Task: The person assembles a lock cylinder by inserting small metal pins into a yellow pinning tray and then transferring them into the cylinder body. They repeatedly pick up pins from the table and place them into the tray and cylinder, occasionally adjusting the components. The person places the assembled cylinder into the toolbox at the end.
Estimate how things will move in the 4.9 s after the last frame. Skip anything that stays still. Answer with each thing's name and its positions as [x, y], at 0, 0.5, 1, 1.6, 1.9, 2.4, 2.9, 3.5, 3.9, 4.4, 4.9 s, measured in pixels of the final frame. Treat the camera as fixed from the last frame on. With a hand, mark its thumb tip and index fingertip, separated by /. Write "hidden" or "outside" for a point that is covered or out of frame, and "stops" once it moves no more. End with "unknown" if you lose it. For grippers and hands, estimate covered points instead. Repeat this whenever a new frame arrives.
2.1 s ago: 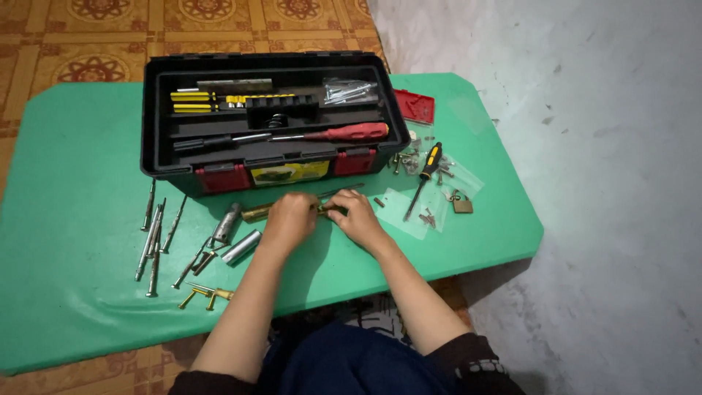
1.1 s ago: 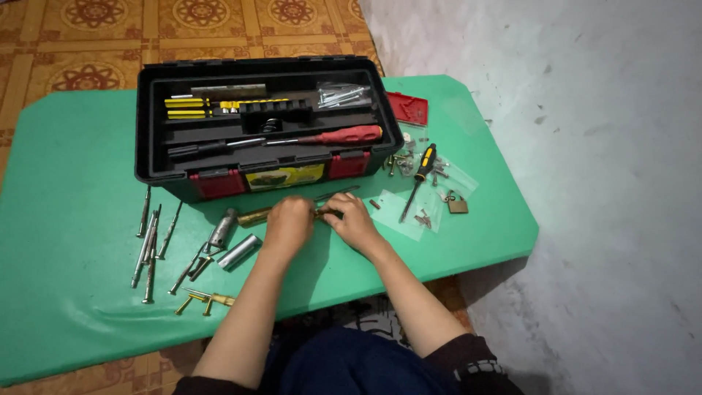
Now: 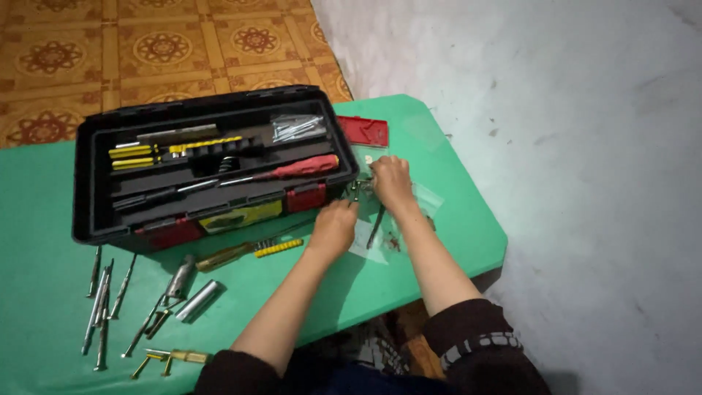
red plastic case with clear lid: [364, 139] [366, 141] [393, 166] [432, 203] [432, 205] [438, 206] stops
left hand: [346, 221]/[354, 213] [362, 218]/[367, 208] [367, 228]/[371, 220] [378, 240]/[383, 233] [380, 239]/[383, 231] [377, 217]/[380, 204] [374, 186]/[372, 182] [371, 205]/[375, 196] [336, 238]/[339, 238] [275, 245]/[279, 239] [269, 253]/[272, 245]
right hand: [377, 175]/[372, 173] [379, 173]/[376, 172] [408, 201]/[405, 195] [441, 246]/[439, 242] [441, 248]/[438, 239] [399, 194]/[400, 190] [377, 177]/[379, 177] [386, 200]/[386, 198] [346, 235]/[348, 234] [301, 245]/[298, 241] [296, 252]/[295, 251]

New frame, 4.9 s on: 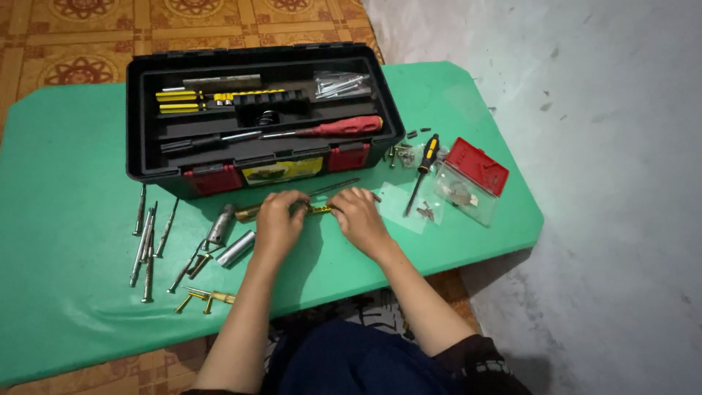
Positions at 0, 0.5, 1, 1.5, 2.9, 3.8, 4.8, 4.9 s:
right hand: [331, 212]/[329, 212] [329, 212]/[326, 210] [329, 211]/[326, 209] [326, 212]/[325, 210] [326, 212]/[327, 209] [327, 210]/[327, 210] [313, 207]/[313, 205] [312, 208]/[313, 203]

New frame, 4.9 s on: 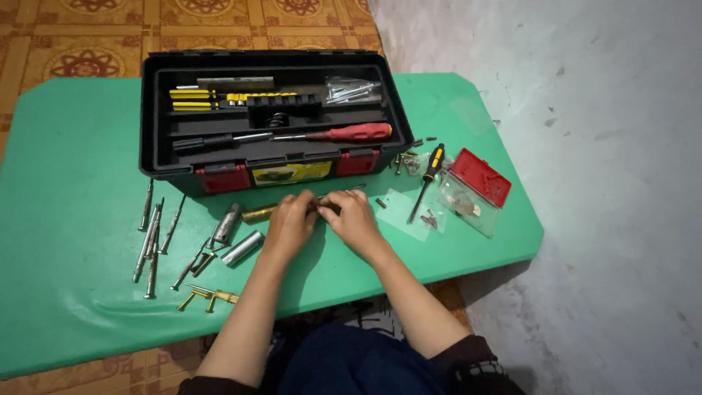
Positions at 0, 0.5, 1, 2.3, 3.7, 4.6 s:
yellow bit holder strip: [318, 211] [313, 214] [314, 214] [313, 213] [312, 212] [299, 215]
left hand: [313, 217]/[315, 207] [304, 217]/[304, 214] [302, 219]/[304, 214] [304, 216]/[304, 215] [304, 217]/[304, 214] [293, 221]/[293, 219]
right hand: [319, 212]/[320, 208] [320, 208]/[319, 208] [323, 208]/[322, 207] [322, 212]/[319, 208] [320, 214]/[316, 209] [304, 221]/[300, 216]

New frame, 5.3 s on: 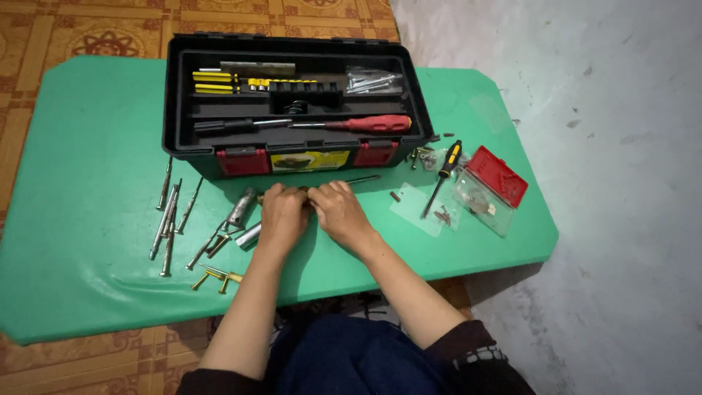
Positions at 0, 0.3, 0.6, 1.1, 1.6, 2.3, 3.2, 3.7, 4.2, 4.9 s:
right hand: [315, 206]/[309, 200] [316, 204]/[310, 201] [313, 203]/[313, 202] [314, 204]/[315, 202] [323, 193]/[321, 188] [354, 195]/[350, 191] [356, 201]/[351, 192] [354, 201]/[351, 199] [347, 201]/[340, 190] [317, 206]/[315, 204]

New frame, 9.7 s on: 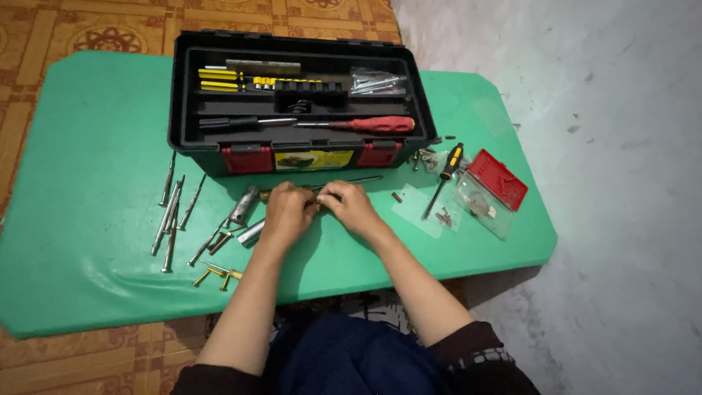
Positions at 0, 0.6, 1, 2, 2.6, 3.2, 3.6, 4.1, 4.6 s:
yellow bit holder strip: [318, 206] [320, 201] [322, 203] [337, 207] [337, 207] [337, 207] [336, 207] stops
left hand: [314, 208]/[309, 207] [313, 209]/[311, 202] [312, 212]/[317, 201] [428, 172]/[429, 169] [420, 159]/[420, 154] [418, 181]/[424, 178] [355, 203]/[360, 198] [316, 227]/[325, 215] [314, 211]/[319, 210]
right hand: [318, 199]/[319, 200] [327, 202]/[323, 200] [331, 204]/[327, 203] [448, 153]/[446, 151] [444, 158]/[442, 155] [431, 181]/[430, 174] [372, 198]/[371, 196] [346, 206]/[344, 204] [345, 202]/[344, 200]

